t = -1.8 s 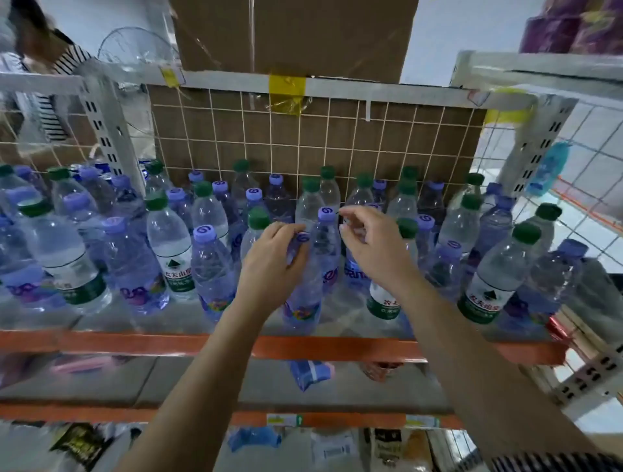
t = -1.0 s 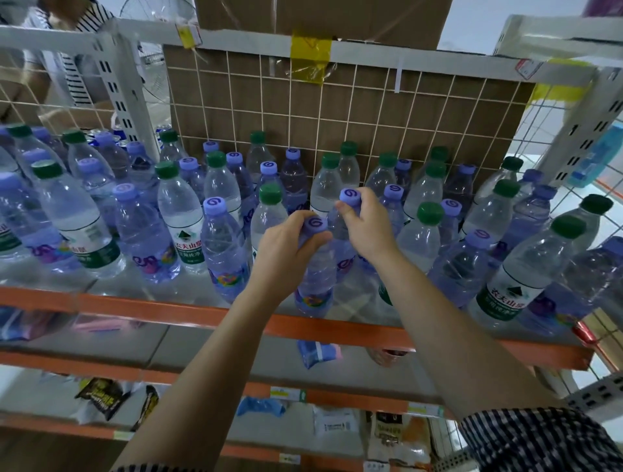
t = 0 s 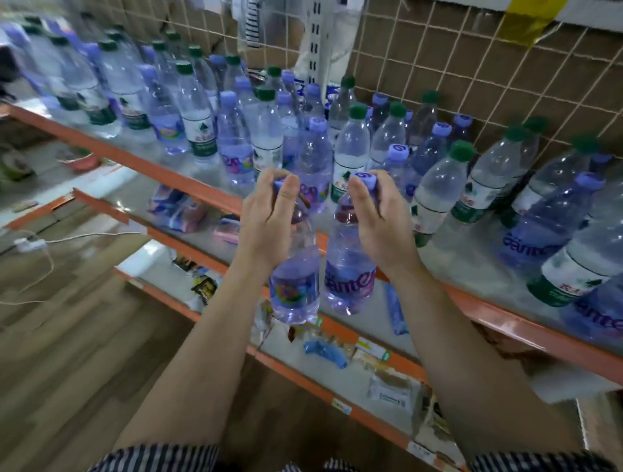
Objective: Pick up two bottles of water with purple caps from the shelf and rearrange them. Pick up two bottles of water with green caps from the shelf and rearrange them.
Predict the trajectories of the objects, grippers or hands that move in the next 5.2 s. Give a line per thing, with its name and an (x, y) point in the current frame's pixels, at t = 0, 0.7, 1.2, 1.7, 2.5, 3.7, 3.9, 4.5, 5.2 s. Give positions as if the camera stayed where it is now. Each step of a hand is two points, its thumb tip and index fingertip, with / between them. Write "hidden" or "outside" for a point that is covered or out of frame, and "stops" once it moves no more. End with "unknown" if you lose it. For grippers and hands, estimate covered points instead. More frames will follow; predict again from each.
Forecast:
purple-capped water bottle: (294, 261) (87, 172) (89, 113) (101, 97) (122, 110) stops
purple-capped water bottle: (350, 251) (123, 161) (122, 108) (139, 113) (149, 120) (156, 131) stops
green-capped water bottle: (86, 88) (86, 88) (86, 88) (86, 88) (86, 88) (86, 88) (86, 88) (70, 80) (82, 161)
green-capped water bottle: (127, 90) (127, 90) (127, 90) (127, 90) (127, 90) (127, 90) (127, 90) (104, 91) (73, 187)
left hand: (292, 174)/(297, 186) (72, 99)/(83, 112) (75, 50)/(89, 65) (96, 50)/(106, 61) (117, 68)/(126, 77) (34, 96)/(46, 97) (43, 89)/(49, 82) (42, 81)/(56, 75) (50, 153)/(82, 151)
right hand: (350, 179)/(350, 194) (128, 105)/(132, 116) (123, 66)/(130, 73) (132, 76)/(155, 86) (141, 84)/(155, 89) (71, 105)/(103, 101) (73, 97)/(105, 97) (60, 90)/(86, 89) (50, 181)/(71, 177)

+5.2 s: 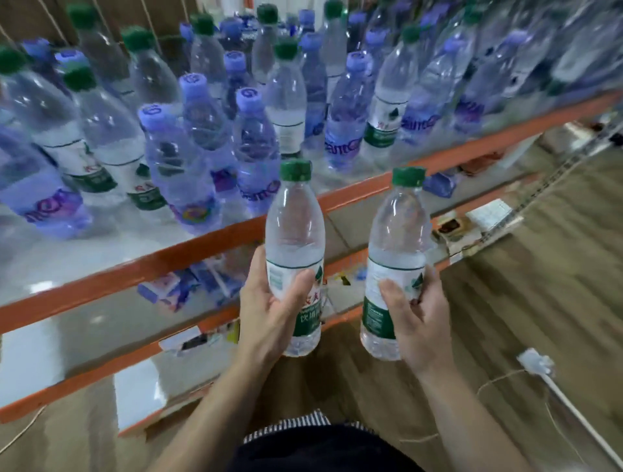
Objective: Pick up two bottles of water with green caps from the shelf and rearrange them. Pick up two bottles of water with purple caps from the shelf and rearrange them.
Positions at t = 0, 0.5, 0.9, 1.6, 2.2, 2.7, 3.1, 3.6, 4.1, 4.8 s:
green-capped water bottle: (295, 258) (473, 179) (526, 97) (590, 64) (585, 49) (571, 45) (556, 53) stops
green-capped water bottle: (395, 265) (541, 191) (584, 109) outside (570, 51) stops
purple-capped water bottle: hidden hidden hidden (608, 54) (608, 54) (608, 54) (608, 54) (608, 54) (606, 55) outside
left hand: (311, 268)/(294, 243) (477, 190)/(455, 175) (531, 106)/(509, 100) (589, 74)/(559, 71) (580, 65)/(555, 58) (570, 64)/(544, 58) (557, 73)/(528, 69) (553, 97)/(539, 94) (574, 97)/(566, 93) (533, 105)/(515, 100)
right hand: (383, 282)/(393, 255) (519, 205)/(520, 191) (568, 126)/(564, 123) (605, 64)/(605, 54) (550, 73)/(555, 54) (559, 86)/(552, 73) (563, 94)/(552, 84) (597, 80)/(598, 75) (591, 71)/(602, 51) (613, 86)/(612, 71)

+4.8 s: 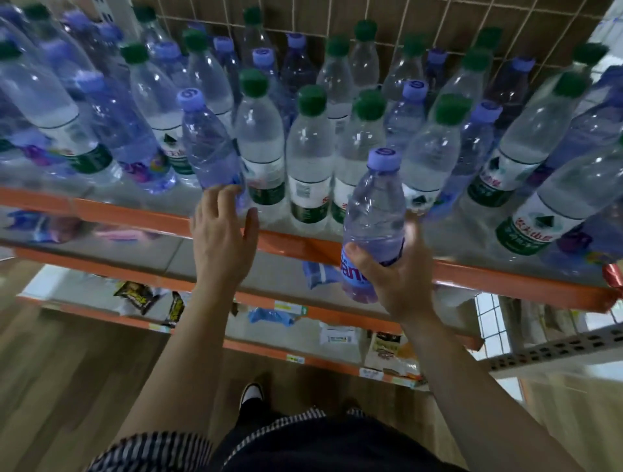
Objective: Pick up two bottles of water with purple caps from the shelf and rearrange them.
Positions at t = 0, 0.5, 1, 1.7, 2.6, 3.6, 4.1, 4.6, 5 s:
purple-capped water bottle: (212, 151) (210, 153) (172, 146) outside outside outside outside outside outside
purple-capped water bottle: (373, 229) (251, 233) (241, 217) outside outside outside stops
left hand: (252, 208)/(236, 191) (224, 176)/(196, 147) (189, 166)/(171, 149) outside outside outside outside outside outside
right hand: (351, 243)/(375, 219) (231, 246)/(268, 229) (227, 226)/(258, 210) outside outside outside outside outside outside

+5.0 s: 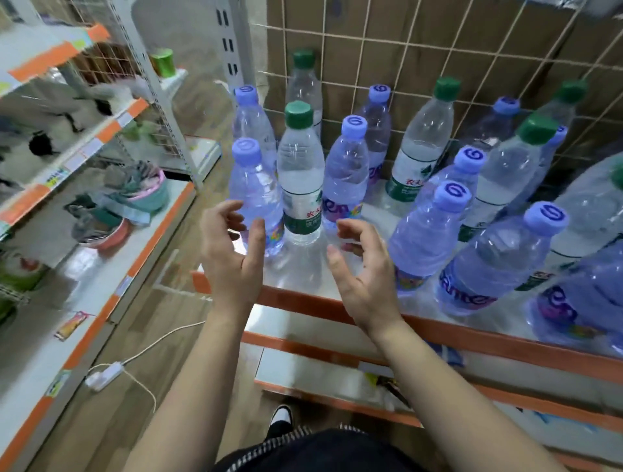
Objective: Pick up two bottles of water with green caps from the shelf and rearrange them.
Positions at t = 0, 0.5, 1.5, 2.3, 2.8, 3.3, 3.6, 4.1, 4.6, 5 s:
green-capped water bottle: (304, 92) (304, 92) (305, 117) (304, 42) (338, 228) (417, 350) (520, 409) outside outside outside
green-capped water bottle: (301, 175) (302, 175) (333, 210) (376, 176) (427, 287) (519, 411) outside outside outside outside
left hand: (253, 217)/(242, 206) (219, 152)/(229, 147) (323, 72)/(302, 67) outside (391, 94)/(393, 121) (535, 310)/(507, 319) outside outside outside outside
right hand: (331, 245)/(336, 225) (291, 137)/(314, 113) (332, 151)/(337, 151) (406, 68)/(401, 74) (496, 202)/(454, 196) outside/(590, 364) outside outside outside outside

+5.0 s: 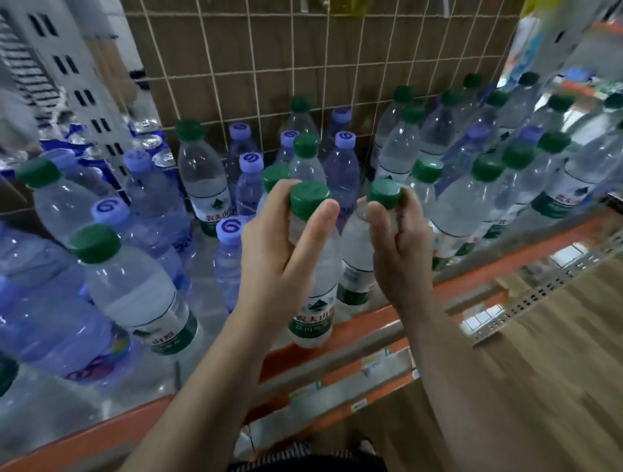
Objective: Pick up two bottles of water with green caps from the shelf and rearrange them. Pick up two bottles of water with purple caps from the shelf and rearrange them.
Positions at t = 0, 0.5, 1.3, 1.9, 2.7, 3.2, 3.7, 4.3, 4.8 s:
green-capped water bottle: (314, 268) (294, 260) (295, 272) (295, 272) (295, 272) hidden hidden hidden hidden
purple-capped water bottle: (231, 265) (231, 265) (231, 265) (251, 277) (211, 298) hidden hidden hidden hidden
purple-capped water bottle: (342, 175) (342, 175) (342, 175) (354, 146) (427, 162) outside hidden hidden outside
left hand: (326, 194)/(324, 207) (340, 201)/(326, 210) (258, 188)/(243, 176) (253, 216)/(243, 235) (100, 9)/(154, 139) unknown
right hand: (374, 200)/(369, 199) (370, 205)/(365, 180) (334, 149)/(348, 136) (347, 88)/(369, 103) outside unknown

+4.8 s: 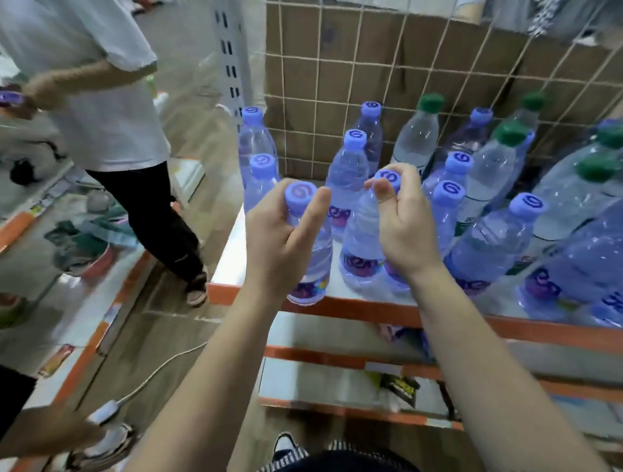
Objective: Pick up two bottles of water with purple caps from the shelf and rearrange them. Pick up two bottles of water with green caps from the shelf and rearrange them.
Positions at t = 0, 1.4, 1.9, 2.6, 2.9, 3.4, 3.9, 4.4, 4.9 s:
purple-capped water bottle: (310, 248) (366, 251) (366, 251) (366, 251) (366, 251) (366, 251) hidden hidden hidden
purple-capped water bottle: (367, 234) (396, 239) (396, 239) (396, 239) (396, 239) (396, 239) hidden hidden hidden
green-capped water bottle: (417, 139) (417, 139) (417, 139) (495, 86) outside outside outside outside outside
green-capped water bottle: (489, 177) (489, 177) (489, 177) (561, 114) outside outside outside outside outside
left hand: (315, 184)/(313, 207) (477, 65)/(472, 72) (454, 103)/(415, 97) outside/(503, 7) outside unknown
right hand: (378, 175)/(376, 180) (526, 122)/(539, 110) (492, 143)/(507, 133) (605, 14)/(611, 21) outside unknown

